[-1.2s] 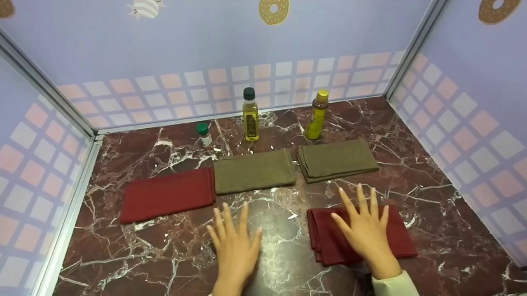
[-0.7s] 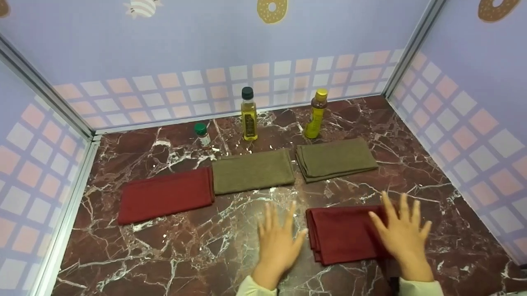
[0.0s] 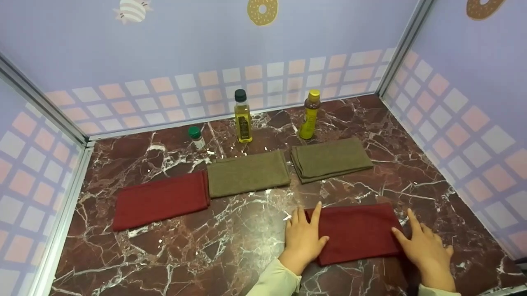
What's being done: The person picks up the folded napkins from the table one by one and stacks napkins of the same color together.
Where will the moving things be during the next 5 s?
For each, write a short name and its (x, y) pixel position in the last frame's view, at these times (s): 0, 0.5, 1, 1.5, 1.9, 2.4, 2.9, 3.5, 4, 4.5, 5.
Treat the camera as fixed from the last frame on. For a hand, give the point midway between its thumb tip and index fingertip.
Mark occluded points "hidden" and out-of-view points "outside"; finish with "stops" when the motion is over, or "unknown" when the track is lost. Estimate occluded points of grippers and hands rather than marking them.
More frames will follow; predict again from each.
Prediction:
folded dark red napkin: (356, 233) (356, 233) (355, 234) (332, 224) (285, 207) (229, 195) (180, 193) (154, 195) (157, 195) (157, 199) (156, 200)
left hand: (321, 215) (315, 216) (313, 222) (290, 206) (245, 200) (188, 202) (142, 201) (115, 203) (117, 204) (116, 210) (124, 201)
right hand: (398, 213) (396, 222) (396, 231) (371, 218) (326, 196) (269, 181) (218, 185) (194, 188) (196, 192) (195, 195) (198, 189)

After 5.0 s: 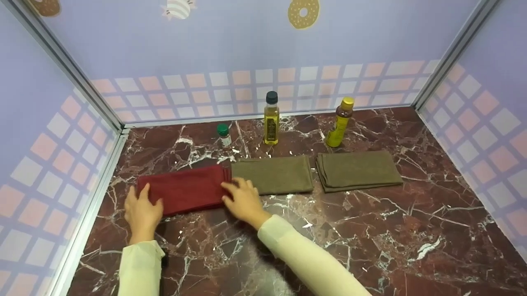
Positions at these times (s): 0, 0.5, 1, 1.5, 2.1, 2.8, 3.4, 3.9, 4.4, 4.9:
folded olive green napkin: (271, 175) (271, 175) (271, 175) (271, 175) (278, 177) (281, 176) (283, 172) (318, 162) (357, 162) (368, 165)
left hand: (151, 189) (223, 166) (254, 172) (255, 173) (250, 171) (246, 169) (252, 173) (286, 167) (321, 163) (333, 167)
right hand: (221, 186) (275, 162) (298, 165) (302, 170) (307, 168) (305, 167) (312, 164) (349, 154) (386, 156) (396, 162)

